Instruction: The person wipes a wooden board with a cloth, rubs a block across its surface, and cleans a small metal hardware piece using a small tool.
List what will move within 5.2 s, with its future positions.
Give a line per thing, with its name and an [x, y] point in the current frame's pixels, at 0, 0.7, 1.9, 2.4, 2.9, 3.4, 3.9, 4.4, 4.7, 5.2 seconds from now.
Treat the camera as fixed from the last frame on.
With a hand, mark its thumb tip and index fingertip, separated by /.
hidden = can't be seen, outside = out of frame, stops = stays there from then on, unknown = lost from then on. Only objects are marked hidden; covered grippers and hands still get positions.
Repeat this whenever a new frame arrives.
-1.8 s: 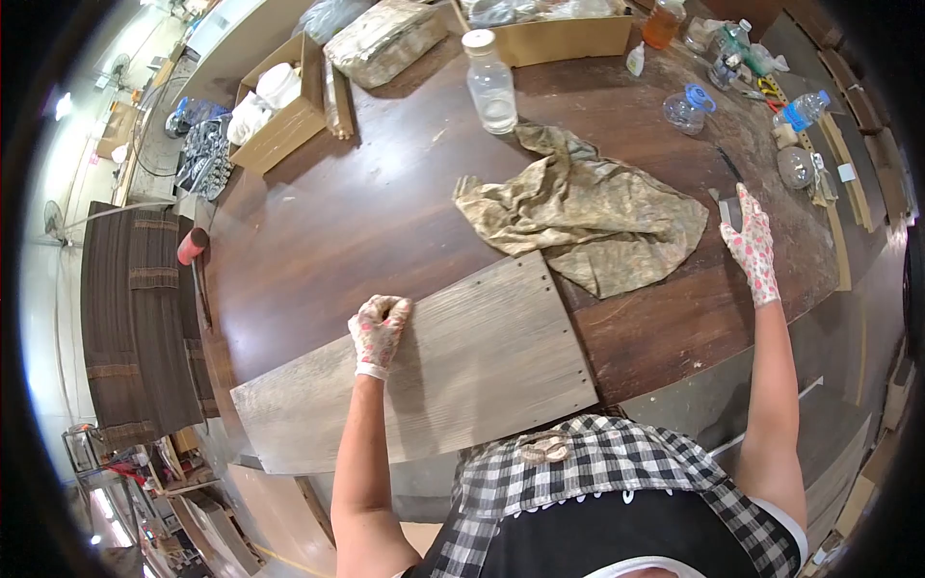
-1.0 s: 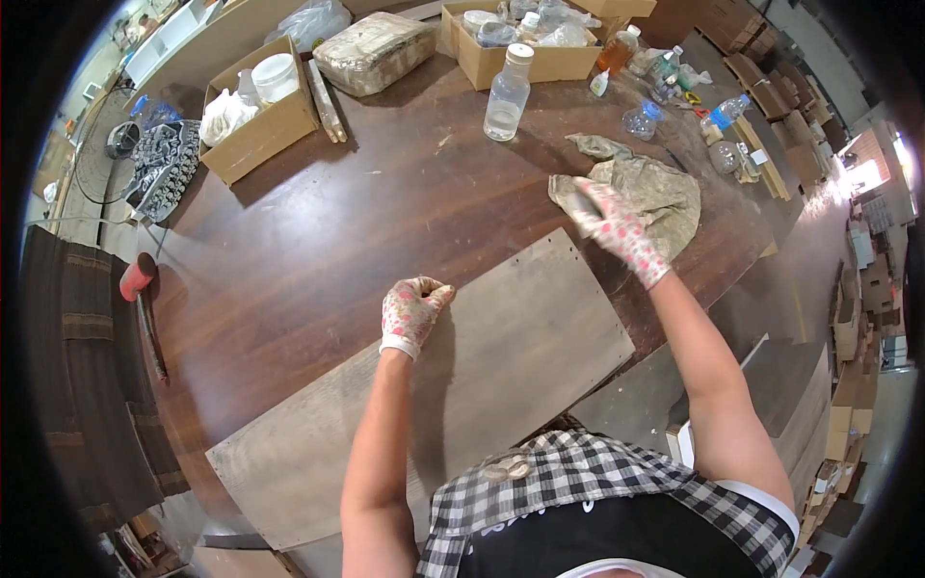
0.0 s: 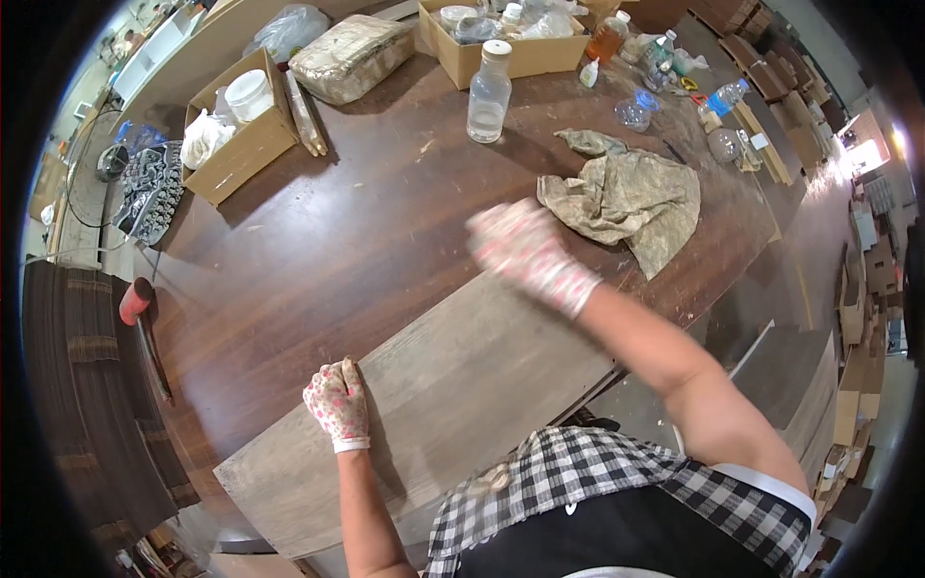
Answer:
thin grey sanding pad: hidden hidden hidden [211, 474] [249, 433] hidden hidden hidden hidden hidden
left hand: [347, 362]/[346, 369] [348, 358]/[337, 342] [254, 487]/[238, 483] [262, 487]/[244, 480] [250, 488]/[234, 476] [276, 445]/[257, 428] [298, 417]/[297, 414] [329, 386]/[329, 389] [324, 389]/[326, 398] [321, 386]/[324, 400]
right hand: [487, 240]/[494, 236] [381, 340]/[381, 317] [280, 430]/[262, 409] [236, 471]/[217, 451] [288, 431]/[274, 409] [338, 385]/[331, 365] [423, 305]/[422, 291] [463, 271]/[466, 263] [466, 268]/[466, 257] [547, 221]/[543, 211]

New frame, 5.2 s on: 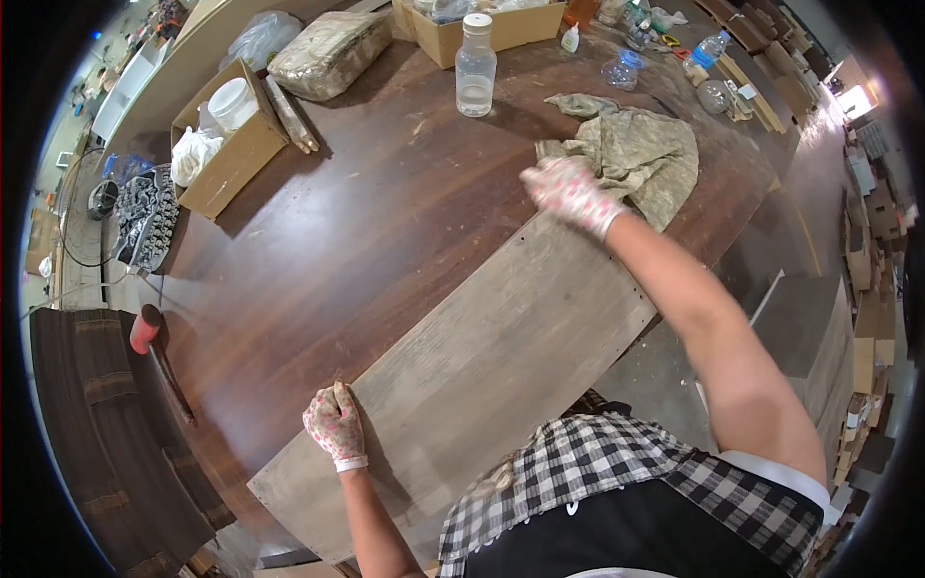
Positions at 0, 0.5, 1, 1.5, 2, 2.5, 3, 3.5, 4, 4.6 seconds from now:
grey wooden board: [462, 383] [451, 391] [448, 393] [472, 365] [458, 374] stops
thin grey sanding pad: hidden hidden hidden [610, 155] [673, 166] [682, 166] stops
small round bottle with blue cap: [623, 71] [623, 71] [623, 71] [623, 71] [623, 71] [623, 71] [610, 75] [567, 81] stops
small round grey cap: hidden [504, 232] [504, 232] [504, 232] [504, 232] [504, 232] [504, 232] [494, 234] [548, 212] [614, 187]
left hand: [339, 384]/[343, 398] [312, 392]/[285, 376] [349, 376]/[343, 368] [392, 347]/[387, 348] [502, 219]/[490, 230] [490, 227]/[490, 235] [484, 227]/[480, 221] [481, 229]/[479, 226] [527, 208]/[521, 199] [617, 189]/[594, 172]
right hand: [542, 192]/[536, 183] [382, 362]/[372, 345] [518, 191]/[518, 186] [599, 167]/[587, 140] [660, 179]/[658, 153] [651, 115]/[646, 104] [608, 73]/[604, 53] [586, 67]/[586, 48] [619, 117]/[608, 94] [640, 191]/[622, 159]

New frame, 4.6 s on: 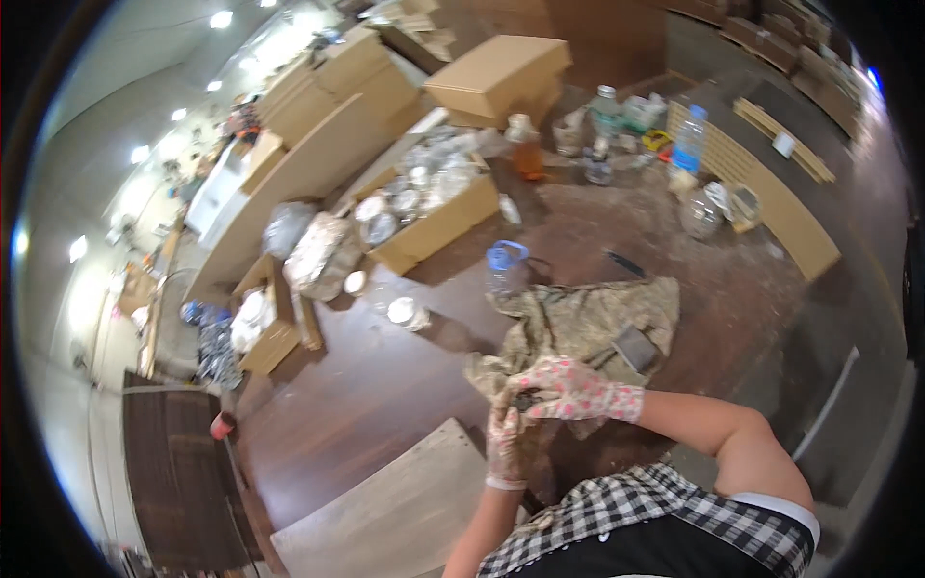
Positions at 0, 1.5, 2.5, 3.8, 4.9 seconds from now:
small round grey cap: [520, 402] [454, 546] [455, 547] [455, 534] [446, 533]
left hand: [515, 408]/[508, 384] [447, 561]/[444, 529] [442, 560]/[447, 529] [442, 543]/[448, 518] [435, 544]/[438, 516]
right hand: [530, 414]/[514, 383] [493, 539]/[461, 535] [477, 551]/[452, 541] [496, 538]/[462, 537] [487, 538]/[449, 530]

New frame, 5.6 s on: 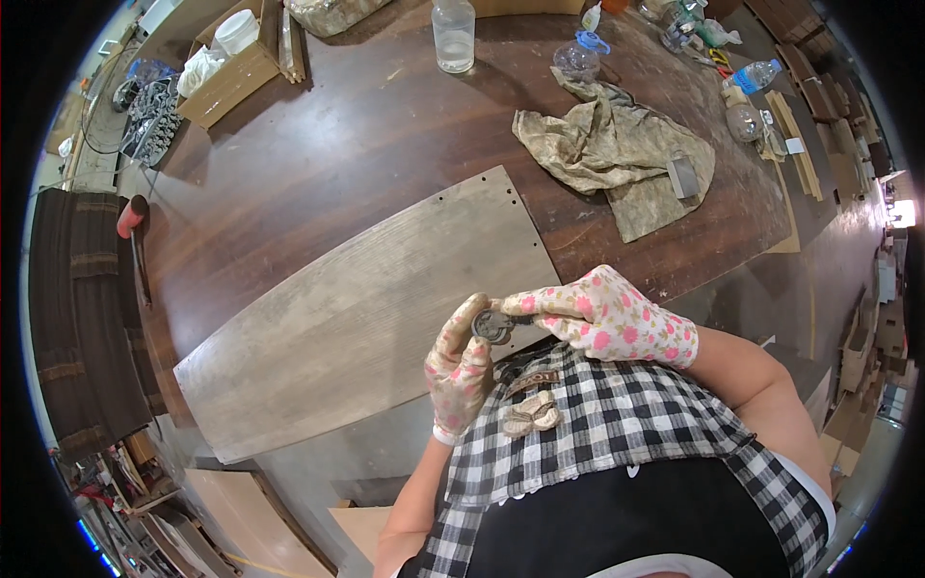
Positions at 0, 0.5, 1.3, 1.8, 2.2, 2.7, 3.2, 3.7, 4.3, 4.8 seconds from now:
small round grey cap: [491, 327] [479, 321] [481, 316] [473, 324] [480, 329] [479, 326] [482, 326] [489, 327] [493, 336] [512, 317]
small dark scraper blade: [517, 318] [499, 315] [513, 305] [514, 306] [505, 324] [499, 321] [506, 316] [515, 317] [524, 327] [546, 303]
left hand: [486, 341]/[475, 299] [472, 330]/[465, 293] [474, 327]/[465, 291] [468, 340]/[458, 295] [474, 348]/[463, 301] [473, 338]/[464, 298] [476, 339]/[468, 299] [481, 345]/[476, 302] [487, 354]/[476, 309] [503, 329]/[492, 290]
right hand: [545, 326]/[510, 304] [551, 332]/[503, 309] [546, 318]/[510, 293] [550, 317]/[511, 289] [541, 332]/[504, 309] [548, 336]/[498, 310] [540, 326]/[501, 304] [542, 322]/[503, 303] [549, 331]/[516, 315] [570, 305]/[537, 297]

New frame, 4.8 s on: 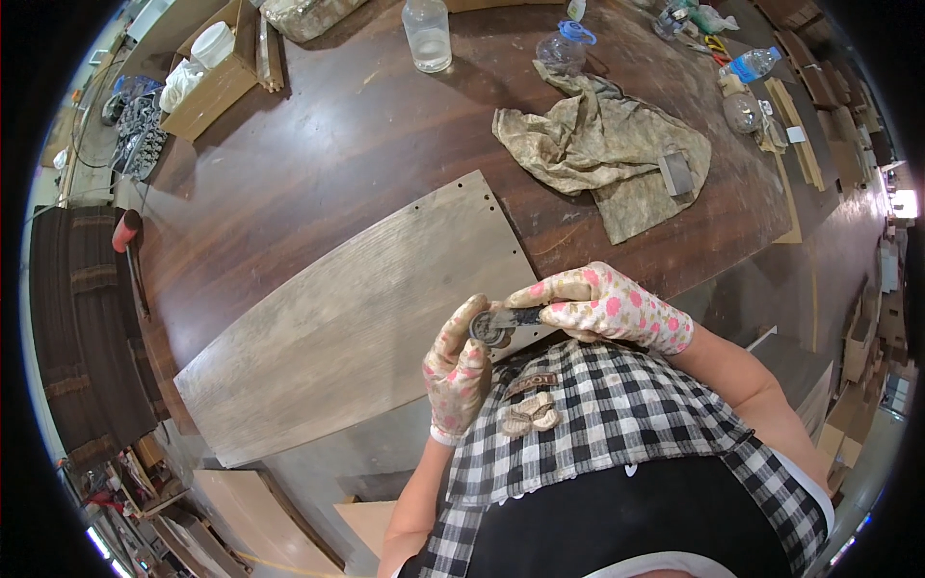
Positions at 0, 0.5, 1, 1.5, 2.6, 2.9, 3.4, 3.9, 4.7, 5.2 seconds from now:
small round grey cap: [490, 328] [493, 314] [487, 316] [485, 316] [471, 319] [472, 317] [471, 318] [473, 315] [448, 290] [448, 294]
small dark scraper blade: [523, 315] [521, 298] [512, 291] [508, 301] [495, 304] [497, 300] [495, 305] [494, 307] [507, 223] [488, 205]
left hand: [479, 343]/[472, 300] [485, 327]/[476, 293] [477, 325]/[472, 296] [477, 325]/[469, 297] [460, 332]/[458, 297] [459, 330]/[459, 296] [460, 331]/[459, 296] [462, 322]/[460, 294] [439, 292]/[436, 272] [442, 298]/[434, 281]
right hand: [547, 318]/[515, 309] [545, 298]/[511, 286] [533, 292]/[504, 281] [534, 305]/[504, 292] [518, 302]/[488, 295] [520, 297]/[490, 293] [520, 301]/[492, 302] [516, 301]/[487, 298] [531, 225]/[509, 223] [511, 216]/[488, 197]

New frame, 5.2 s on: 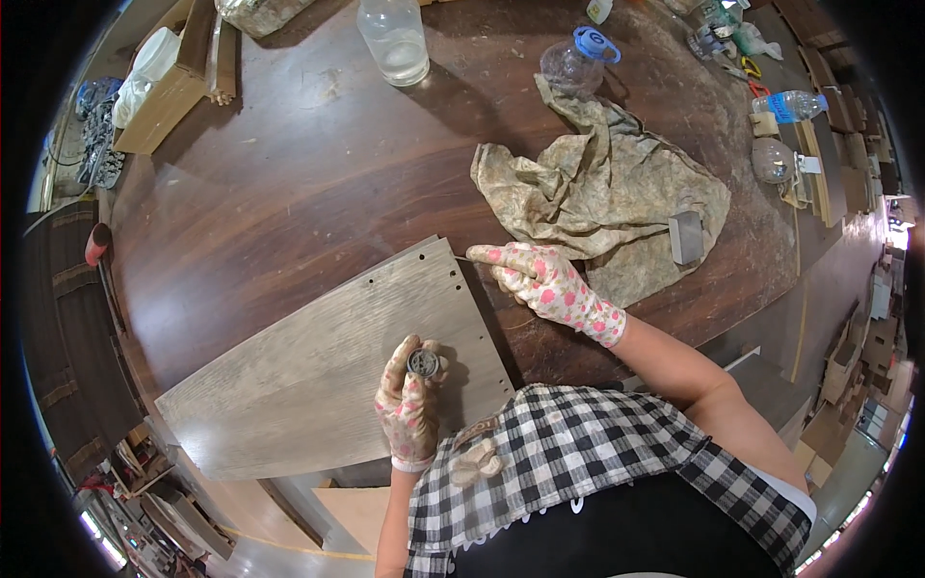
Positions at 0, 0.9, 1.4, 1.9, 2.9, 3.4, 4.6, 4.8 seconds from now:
small round grey cap: [423, 363] [427, 365] [425, 363] [413, 352] [629, 324] [673, 311] [311, 374] [319, 374]
small dark scraper blade: [471, 260] [472, 269] [473, 264] [503, 306] [716, 232] hidden [702, 252] [702, 252]
yellow-edged sanding sponge block: hidden hidden hidden hidden hidden hidden [486, 238] [383, 252]
left hand: [416, 377]/[409, 339] [422, 379]/[412, 341] [422, 378]/[410, 339] [422, 366]/[395, 327] [643, 335]/[615, 290] [688, 314]/[653, 288] [320, 392]/[301, 353] [327, 389]/[309, 353]
right hand: [496, 275]/[473, 250] [519, 284]/[473, 260] [518, 280]/[478, 257] [529, 318]/[511, 298] [721, 244]/[719, 236] [752, 204]/[755, 185] [485, 249]/[491, 207] [376, 267]/[378, 222]

